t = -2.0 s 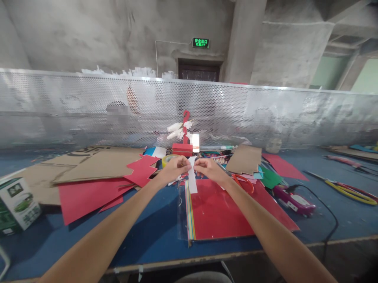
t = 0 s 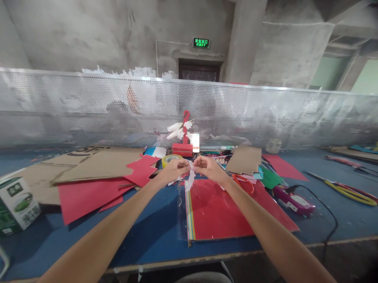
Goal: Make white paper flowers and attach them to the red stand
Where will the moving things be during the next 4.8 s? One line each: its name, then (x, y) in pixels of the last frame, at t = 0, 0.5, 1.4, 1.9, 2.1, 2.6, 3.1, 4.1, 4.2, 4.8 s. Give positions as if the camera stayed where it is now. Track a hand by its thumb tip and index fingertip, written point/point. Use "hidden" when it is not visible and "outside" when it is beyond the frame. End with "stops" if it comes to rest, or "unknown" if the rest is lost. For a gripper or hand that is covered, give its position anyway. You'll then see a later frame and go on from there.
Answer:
white paper strip: (191, 175) (190, 175) (191, 176) (190, 178) (189, 173) (193, 170) (192, 168) (192, 169) (190, 167) (171, 156)
left hand: (192, 168)/(190, 171) (191, 169)/(189, 171) (190, 171)/(190, 172) (191, 171)/(190, 172) (190, 168)/(187, 170) (194, 169)/(189, 171) (191, 169)/(188, 167) (189, 169)/(188, 170) (186, 169)/(186, 168) (169, 158)/(170, 157)
right hand: (192, 169)/(195, 167) (192, 169)/(194, 168) (193, 169)/(195, 169) (193, 169)/(194, 170) (194, 168)/(195, 169) (192, 169)/(194, 168) (193, 170)/(193, 165) (195, 169)/(195, 167) (197, 168)/(197, 166) (218, 149)/(218, 148)

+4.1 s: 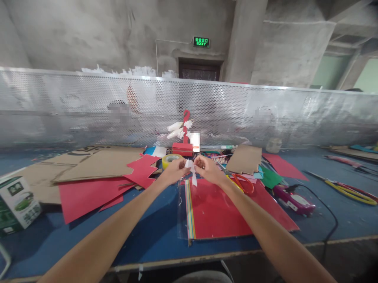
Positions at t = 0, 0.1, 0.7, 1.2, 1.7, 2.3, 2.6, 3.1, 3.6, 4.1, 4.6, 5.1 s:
white paper strip: (192, 168) (190, 167) (171, 156) (177, 156) (186, 163) (190, 171) (189, 170) (191, 172) (193, 171) (194, 169) (196, 163) (194, 166)
white paper strip: hidden hidden (212, 155) (202, 160) (214, 188) stops
left hand: (189, 169)/(188, 169) (187, 169)/(186, 167) (170, 158)/(170, 157) (181, 155)/(180, 156) (187, 163)/(186, 162) (191, 172)/(191, 169) (189, 172)/(187, 175) (192, 174)/(188, 176) (189, 177)/(188, 177) (193, 174)/(191, 172) (194, 173)/(196, 169) (191, 168)/(193, 167)
right hand: (196, 168)/(195, 166) (197, 167)/(197, 165) (218, 148)/(218, 147) (204, 161)/(206, 161) (196, 168)/(192, 161) (191, 173)/(192, 175) (190, 175)/(193, 171) (195, 175)/(191, 174) (193, 172)/(191, 171) (195, 164)/(196, 165) (195, 163)/(196, 164) (194, 170)/(194, 161)

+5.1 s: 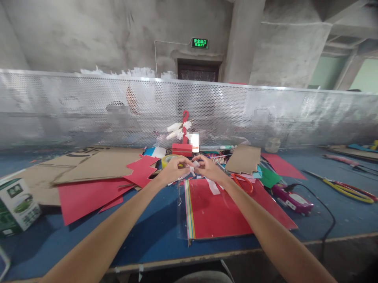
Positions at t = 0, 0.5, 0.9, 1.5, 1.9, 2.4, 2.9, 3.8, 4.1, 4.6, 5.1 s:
left hand: (191, 169)/(193, 167) (190, 164)/(187, 163) (189, 164)/(186, 160) (188, 165)/(187, 161) (189, 165)/(192, 164) (188, 165)/(192, 162) (188, 164)/(191, 163) (188, 164)/(192, 161) (186, 164)/(190, 162) (187, 166)/(190, 166) (187, 168)/(187, 170)
right hand: (193, 170)/(193, 161) (190, 170)/(189, 164) (191, 171)/(190, 164) (191, 170)/(193, 169) (191, 170)/(194, 170) (191, 172)/(193, 172) (191, 170)/(194, 168) (191, 169)/(194, 170) (192, 169)/(194, 163) (193, 170)/(194, 165) (192, 172)/(191, 166)

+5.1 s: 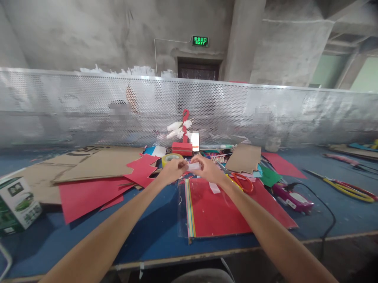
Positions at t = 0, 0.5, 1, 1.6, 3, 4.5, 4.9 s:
right hand: (193, 171)/(191, 165) (191, 169)/(191, 169) (192, 166)/(191, 168) (193, 166)/(192, 168) (193, 163)/(197, 172) (192, 164)/(196, 173) (191, 167)/(191, 169)

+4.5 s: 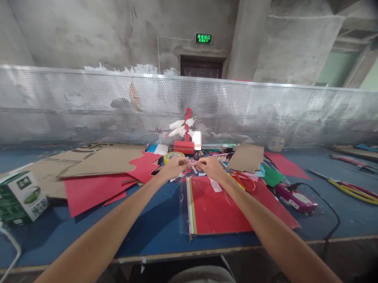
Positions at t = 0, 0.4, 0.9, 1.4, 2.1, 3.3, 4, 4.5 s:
white paper strip: (194, 167) (193, 165) (193, 166) (194, 166) (193, 166) (192, 165) (181, 159) (181, 159)
left hand: (193, 165)/(191, 168) (191, 165)/(190, 168) (191, 166)/(190, 169) (191, 165)/(189, 168) (192, 166)/(189, 169) (179, 161)/(177, 162) (180, 161)/(179, 164) (182, 162)/(180, 164)
right hand: (194, 162)/(198, 171) (193, 165)/(193, 168) (195, 163)/(196, 173) (195, 164)/(195, 164) (195, 160)/(200, 172) (194, 163)/(193, 158) (181, 162)/(182, 163) (183, 160)/(181, 160)

